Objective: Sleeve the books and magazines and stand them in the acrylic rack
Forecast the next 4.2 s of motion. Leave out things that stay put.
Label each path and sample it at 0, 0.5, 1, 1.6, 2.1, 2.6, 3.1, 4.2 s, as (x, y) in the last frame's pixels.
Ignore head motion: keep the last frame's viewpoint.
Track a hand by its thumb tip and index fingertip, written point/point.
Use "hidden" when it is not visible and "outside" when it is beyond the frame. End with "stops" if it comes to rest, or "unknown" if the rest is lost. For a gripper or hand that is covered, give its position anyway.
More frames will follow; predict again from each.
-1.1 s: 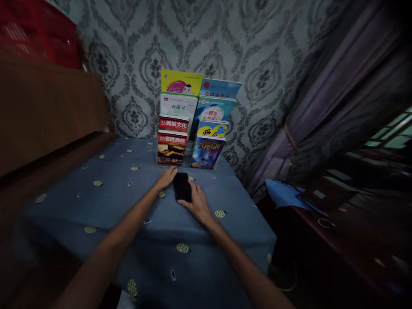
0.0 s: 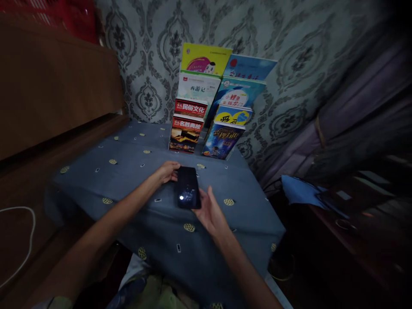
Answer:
black smartphone: (189, 188) (198, 170) (203, 173) (199, 174) (197, 170) (195, 161) (196, 160) (198, 159)
left hand: (184, 165)/(184, 167) (191, 144)/(194, 148) (164, 164)/(165, 162) (167, 156)/(171, 155) (179, 162)/(182, 164) (179, 161)/(183, 163) stops
right hand: (203, 186)/(193, 184) (205, 165)/(191, 163) (209, 168)/(197, 167) (204, 169)/(194, 168) (200, 167)/(192, 165) (200, 158)/(189, 156) (202, 158)/(190, 155) (204, 157)/(193, 155)

